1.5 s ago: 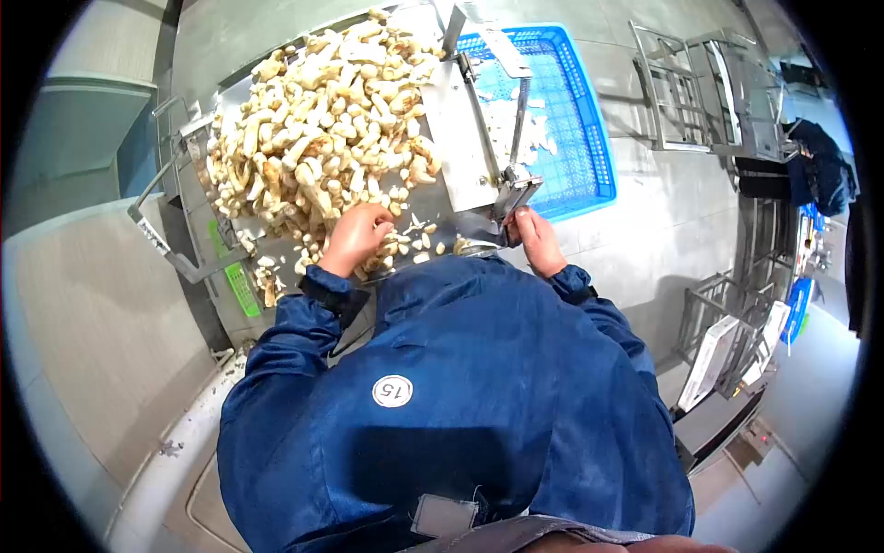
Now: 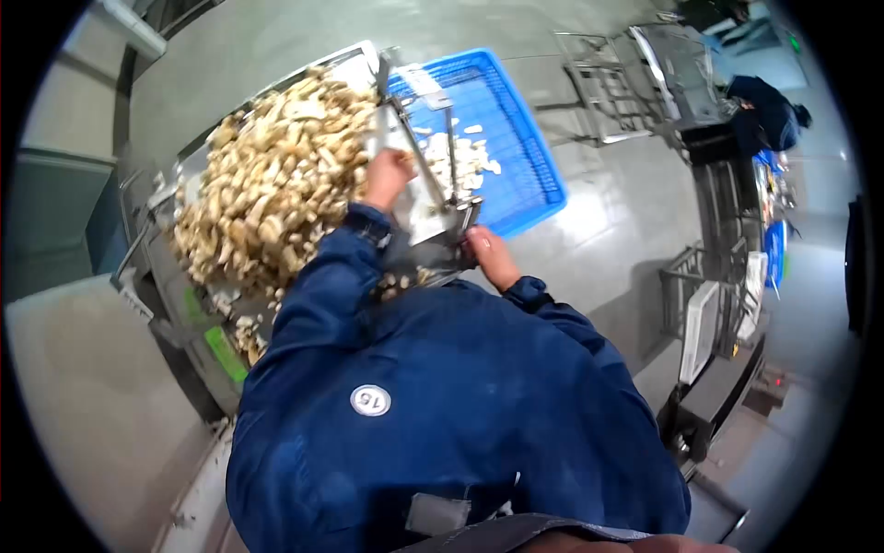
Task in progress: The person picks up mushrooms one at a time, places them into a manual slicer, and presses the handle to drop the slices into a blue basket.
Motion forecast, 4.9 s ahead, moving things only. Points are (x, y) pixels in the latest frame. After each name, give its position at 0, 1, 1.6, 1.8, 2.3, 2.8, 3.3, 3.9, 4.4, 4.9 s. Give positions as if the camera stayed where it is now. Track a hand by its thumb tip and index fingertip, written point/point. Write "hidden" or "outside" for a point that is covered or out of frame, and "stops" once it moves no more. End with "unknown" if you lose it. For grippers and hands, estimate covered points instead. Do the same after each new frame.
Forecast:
left hand: (407, 166)/(399, 156) (417, 164)/(408, 154) (420, 163)/(412, 159) (417, 164)/(413, 159) (419, 161)/(416, 159) (405, 148)/(405, 144) (348, 252)/(346, 251) (354, 210)/(354, 205) (412, 160)/(398, 153) (412, 163)/(410, 160)
right hand: (471, 232)/(464, 241) (479, 206)/(468, 221) (475, 225)/(465, 237) (478, 217)/(469, 231) (484, 206)/(471, 219) (472, 230)/(462, 243) (470, 229)/(460, 244) (471, 230)/(461, 243) (471, 231)/(462, 244) (478, 208)/(468, 223)

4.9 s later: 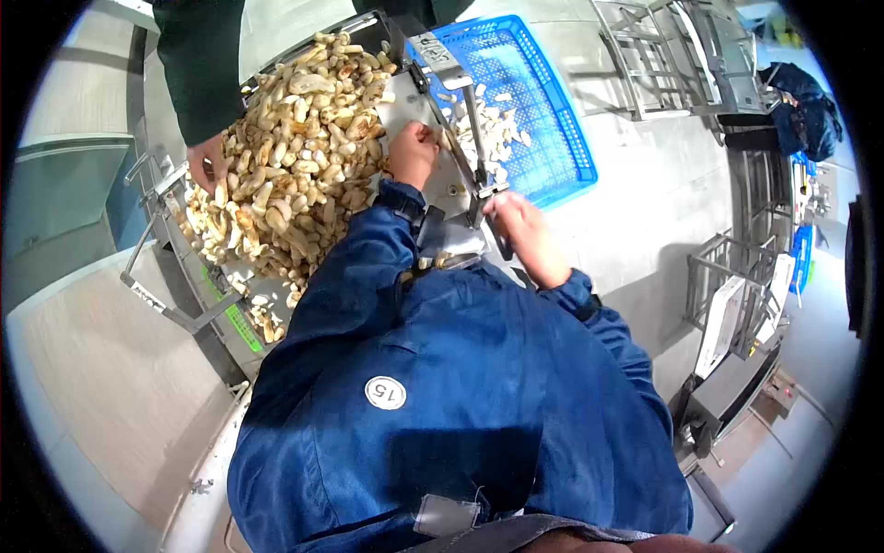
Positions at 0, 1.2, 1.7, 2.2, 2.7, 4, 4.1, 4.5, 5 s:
pale mushroom: (437, 137) (438, 134) (440, 137) (447, 128) (435, 159) hidden hidden hidden hidden
left hand: (433, 136)/(430, 133) (439, 134)/(434, 135) (441, 135)/(438, 132) (451, 130)/(441, 128) (436, 165)/(432, 156) (439, 148)/(436, 148) (410, 159)/(412, 155) (386, 124)/(393, 118) (422, 117)/(418, 119)
right hand: (501, 200)/(488, 214) (492, 216)/(483, 228) stops

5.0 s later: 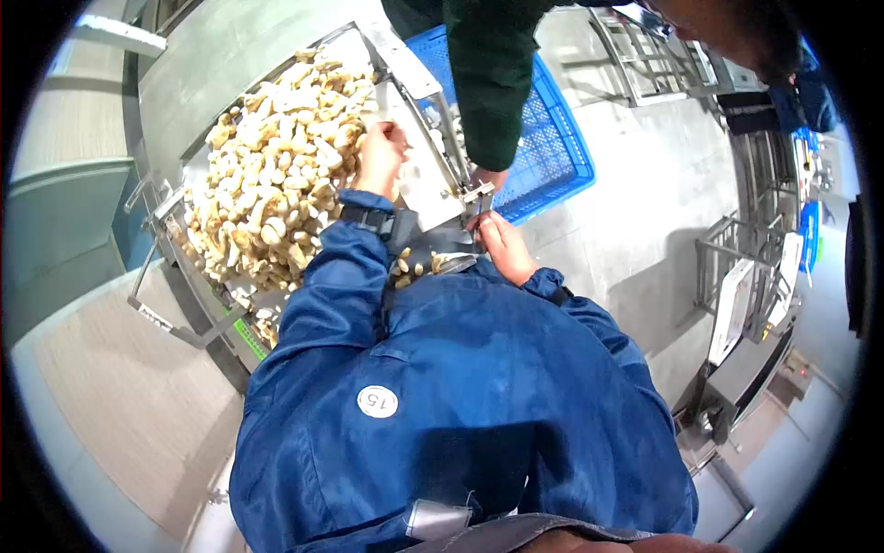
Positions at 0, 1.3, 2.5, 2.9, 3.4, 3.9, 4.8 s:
pale mushroom: (402, 138) hidden (422, 138) (423, 137) (423, 139) (423, 138) (432, 128)
left hand: (405, 124)/(402, 126) (442, 135)/(440, 134) (411, 136)/(409, 135) (418, 134)/(417, 138) (418, 137)/(420, 137) (418, 134)/(421, 137) (435, 124)/(427, 132)
right hand: (483, 219)/(472, 229) (479, 222)/(473, 231) (487, 201)/(473, 217) (483, 219)/(477, 233) stops

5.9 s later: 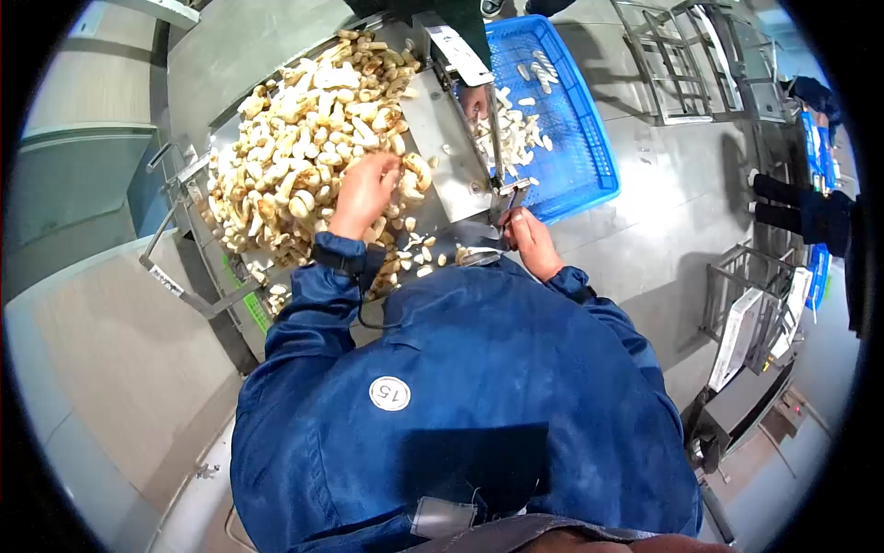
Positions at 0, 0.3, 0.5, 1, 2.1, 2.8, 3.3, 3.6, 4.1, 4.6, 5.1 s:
pale mushroom: hidden hidden (380, 178) (443, 125) (459, 131) (464, 130) (463, 131) (466, 130) (489, 129) hidden hidden
left hand: (394, 169)/(392, 158) (374, 202)/(368, 199) (376, 192)/(375, 189) (447, 135)/(438, 117) (458, 131)/(454, 129) (459, 130)/(461, 131) (459, 131)/(459, 130) (462, 122)/(459, 132) (489, 133)/(489, 117) (377, 145)/(370, 122) (443, 130)/(422, 128)
right hand: (515, 215)/(502, 226) (515, 215)/(504, 226) (516, 214)/(503, 225) (516, 215)/(504, 226) (515, 210)/(503, 220) (521, 195)/(508, 204) (524, 190)/(512, 196) (512, 216)/(503, 224) stops

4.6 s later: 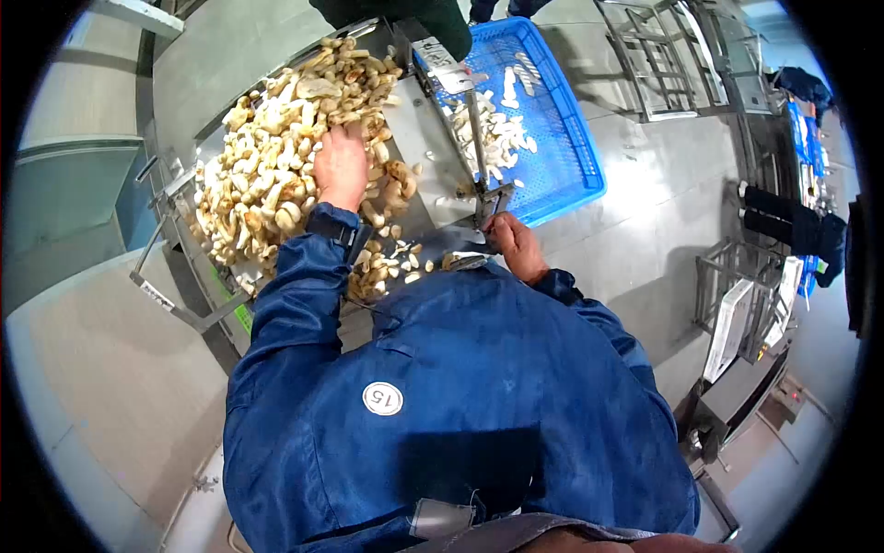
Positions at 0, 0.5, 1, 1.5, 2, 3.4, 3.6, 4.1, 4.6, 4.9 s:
slender pale mushroom: hidden (416, 131) (444, 140) (432, 149) (430, 150) (430, 150) (430, 150) (440, 148) hidden hidden
left hand: (361, 154)/(353, 132) (426, 137)/(405, 136) (445, 143)/(436, 134) (426, 170)/(425, 161) (225, 278)/(221, 269) (408, 207)/(382, 193) (396, 196)/(379, 193) (429, 151)/(428, 147) (411, 200)/(385, 185) (421, 207)/(393, 181)

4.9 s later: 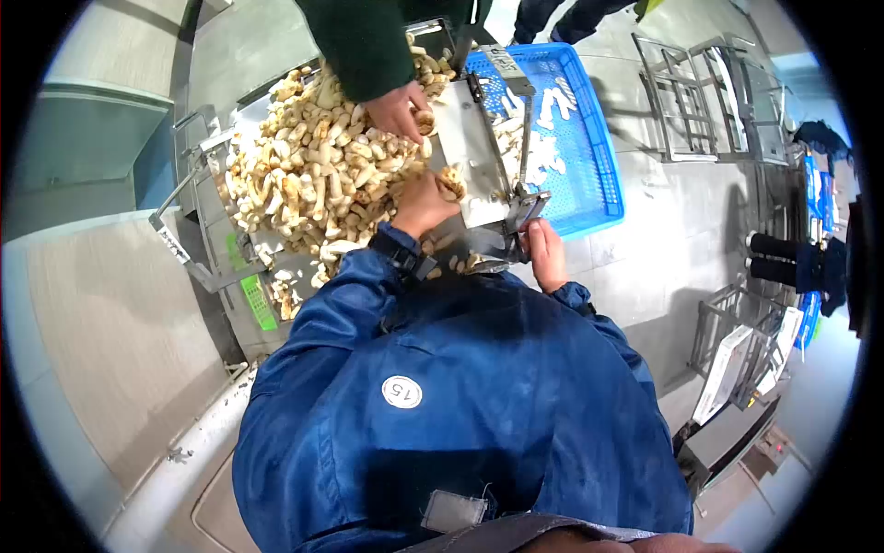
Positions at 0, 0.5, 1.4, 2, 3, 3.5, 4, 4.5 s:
metal slicer lever handle: (526, 210) (526, 211) (528, 209) (527, 209) (537, 196) (530, 207) stops
brown-capped mushroom: hidden hidden (485, 162) (483, 141) (486, 140) (486, 139) (485, 143) (485, 146)
left hand: (458, 204)/(433, 175) (432, 206)/(417, 171) (481, 168)/(493, 161) (487, 145)/(478, 140) (486, 141)/(475, 138) (492, 142)/(475, 133) (486, 143)/(479, 134) (486, 143)/(481, 137)
right hand: (534, 222)/(523, 232) (534, 224)/(523, 233) (534, 225)/(523, 233) (535, 224)/(522, 233) (553, 192)/(537, 202) (538, 215)/(525, 223) (530, 224)/(520, 230) (532, 223)/(520, 236)

